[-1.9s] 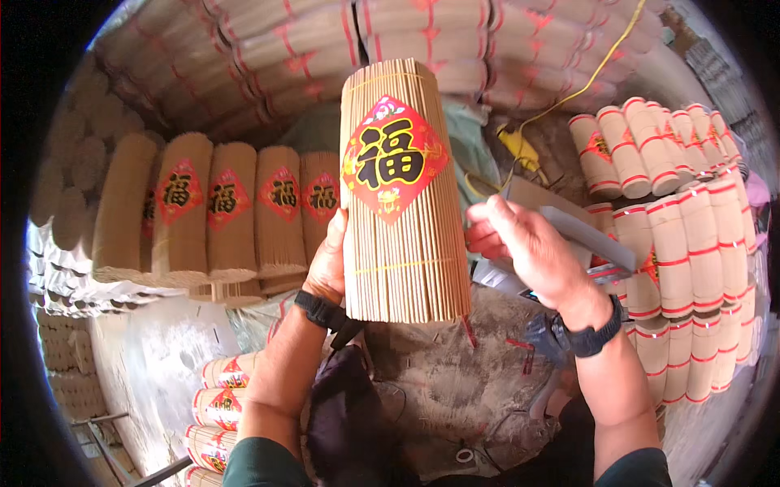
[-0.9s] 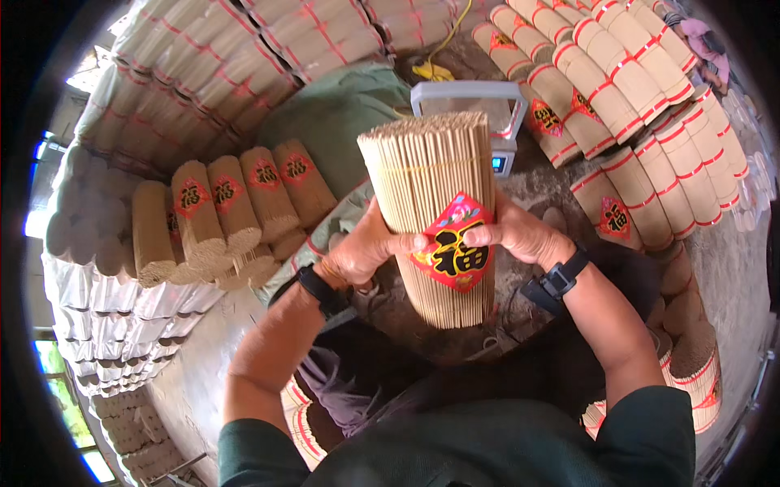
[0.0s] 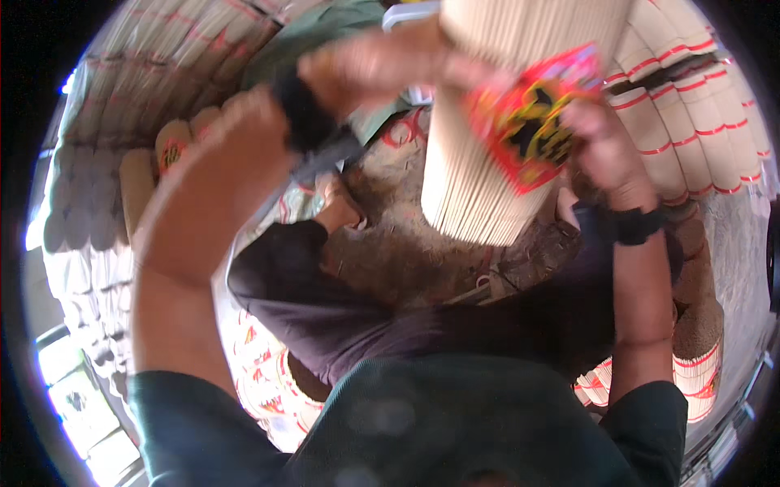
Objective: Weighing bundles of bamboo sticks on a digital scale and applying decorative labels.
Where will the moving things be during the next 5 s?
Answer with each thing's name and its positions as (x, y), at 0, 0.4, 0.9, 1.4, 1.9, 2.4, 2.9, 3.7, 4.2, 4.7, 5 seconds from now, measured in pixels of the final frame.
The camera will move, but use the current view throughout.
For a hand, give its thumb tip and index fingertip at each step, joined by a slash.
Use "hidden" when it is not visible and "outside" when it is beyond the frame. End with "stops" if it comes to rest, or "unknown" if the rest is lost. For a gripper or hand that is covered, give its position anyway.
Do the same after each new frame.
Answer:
bamboo stick bundle with red diamond label: (512, 110) (449, 165) (444, 195) (440, 208) (432, 162) (427, 150) (437, 140) (449, 112) (452, 100) stops
left hand: (503, 99)/(512, 62) (428, 218)/(425, 150) (427, 221)/(439, 194) (424, 218)/(431, 190) (402, 144)/(427, 135) (373, 133)/(428, 131) (394, 121)/(430, 121) (421, 88)/(439, 99) (425, 74)/(442, 90) stops
right hand: (572, 108)/(545, 71) (466, 218)/(460, 163) (457, 222)/(454, 172) (463, 225)/(462, 171) (459, 136)/(451, 135) (452, 98)/(442, 110) (450, 113)/(450, 107) (464, 82)/(457, 87) (467, 70)/(460, 78) (470, 76)/(461, 84) (473, 79)/(462, 92)

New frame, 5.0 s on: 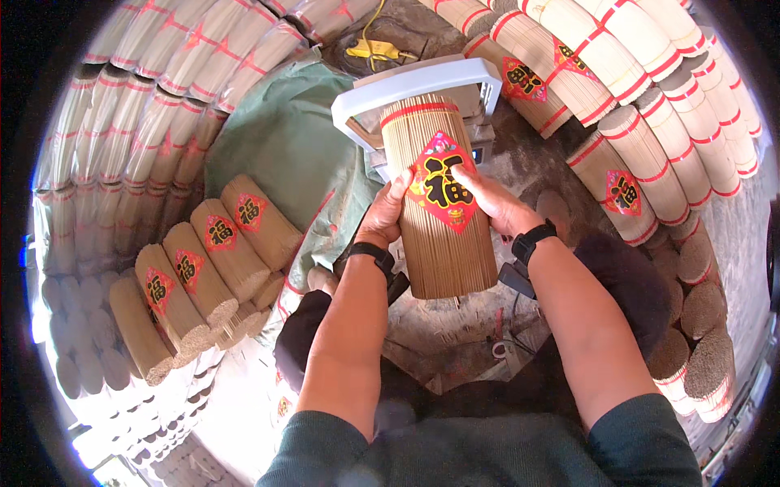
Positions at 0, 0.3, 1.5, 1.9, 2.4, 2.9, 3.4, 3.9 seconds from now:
bamboo stick bundle with red diamond label: (439, 195) (440, 195) (444, 194) (434, 159) (425, 131) (424, 128) stops
left hand: (405, 172)/(424, 172) (409, 185)/(428, 186) (426, 221)/(429, 203) (408, 183)/(415, 173) (404, 149)/(409, 147) (408, 141)/(413, 141) (408, 140)/(410, 138) (408, 163)/(407, 155)
right hand: (455, 167)/(443, 175) (455, 187)/(444, 192) (456, 199)/(454, 194) (444, 161)/(444, 159) (432, 130)/(434, 133) (434, 125)/(437, 130) (435, 125)/(438, 134) (441, 152)/(446, 145)

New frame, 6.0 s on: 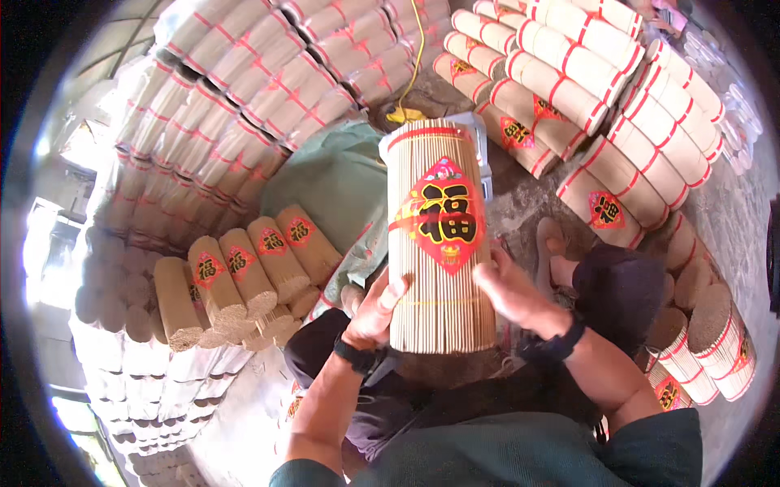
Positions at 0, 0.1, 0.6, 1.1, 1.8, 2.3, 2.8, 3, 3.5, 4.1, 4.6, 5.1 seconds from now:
bamboo stick bundle with red diamond label: (439, 234) (465, 232) (464, 162) (416, 212) (452, 227) (449, 211) (448, 219) (449, 218) (451, 218) (453, 216) (456, 216) (449, 230)
left hand: (406, 282)/(429, 258) (417, 297)/(436, 252) (413, 251)/(458, 228) (318, 215)/(383, 177) (429, 196)/(441, 203) (424, 183)/(436, 193) (423, 190)/(437, 200) (424, 190)/(439, 201) (427, 188)/(439, 199) (435, 190)/(445, 202) (437, 191)/(446, 204) (431, 214)/(439, 209)
right hand: (472, 256)/(468, 251) (528, 202)/(478, 213) (609, 175)/(515, 124) (524, 207)/(499, 184) (464, 202)/(458, 205) (456, 187)/(455, 189) (456, 197)/(453, 199) (457, 196)/(453, 201) (458, 195)/(454, 200) (465, 194)/(460, 203) (467, 193)/(463, 206) (462, 201)/(459, 210)

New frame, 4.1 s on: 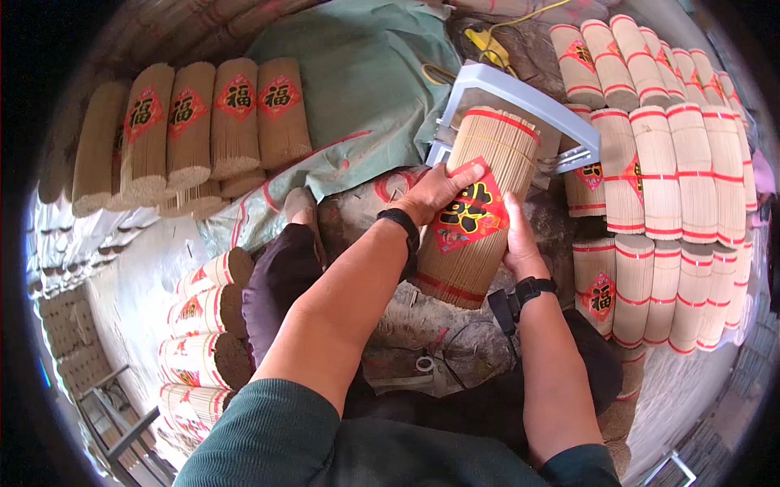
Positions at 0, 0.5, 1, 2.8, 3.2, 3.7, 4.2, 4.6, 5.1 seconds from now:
bamboo stick bundle with red diamond label: (475, 205) (486, 206) (470, 222) (205, 334) (193, 329) (201, 327) (231, 306) (250, 314) (221, 291)
left hand: (482, 167)/(475, 178) (482, 168)/(474, 181) (471, 215)/(473, 197) (130, 468)/(169, 477) (122, 464)/(154, 477) (123, 470)/(157, 467) (123, 453)/(165, 456) (122, 443)/(143, 454) (181, 457)/(181, 433)
right hand: (508, 193)/(489, 190) (511, 194)/(489, 195) (511, 217)/(490, 209) unknown

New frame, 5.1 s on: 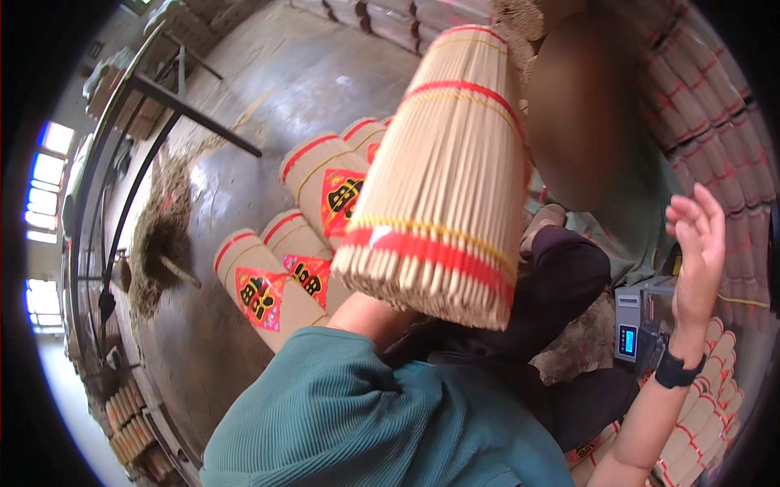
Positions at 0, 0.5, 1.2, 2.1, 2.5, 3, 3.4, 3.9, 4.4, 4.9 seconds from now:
bamboo stick bundle with red diamond label: (445, 170) (279, 227) (299, 248) (299, 260) (301, 265) (356, 170) stops
bamboo stick bundle with yellow bands: (574, 55) (574, 55) (574, 55) (574, 55) (574, 55) (574, 55) (574, 55) (574, 55) (575, 63) (609, 85)
left hand: (306, 205)/(364, 197) (227, 239)/(266, 214) (254, 254)/(275, 242) (341, 293)/(338, 261) (347, 297)/(340, 275) (367, 294)/(374, 257) (766, 293)/(730, 200) (606, 25)/(601, 25) (572, 60)/(542, 37) (597, 73)/(586, 64)
right hand: (682, 218)/(691, 185) (626, 236)/(631, 209) (606, 234)/(607, 212) (621, 262)/(620, 246) (619, 271)/(617, 257) (617, 263)/(616, 251) (637, 243)/(633, 234) (664, 179)/(657, 170) (621, 142)/(614, 139) (625, 100)/(601, 99)

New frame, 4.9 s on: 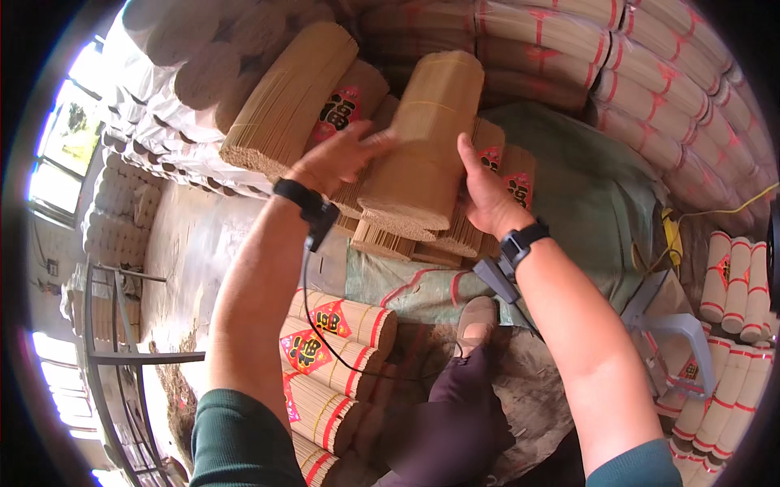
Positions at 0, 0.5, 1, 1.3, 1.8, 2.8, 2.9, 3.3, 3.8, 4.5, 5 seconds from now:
bamboo stick bundle with yellow bands: (423, 144) (534, 198) (609, 477) outside hidden (585, 461) (582, 457) (586, 460) (590, 463) (593, 463) (598, 459)
left hand: (396, 143)/(386, 131) (514, 262)/(462, 178) outside/(555, 463) outside unknown
right hand: (461, 142)/(442, 154) (567, 253)/(536, 217) (659, 408)/(621, 394) outside/(650, 466) unknown

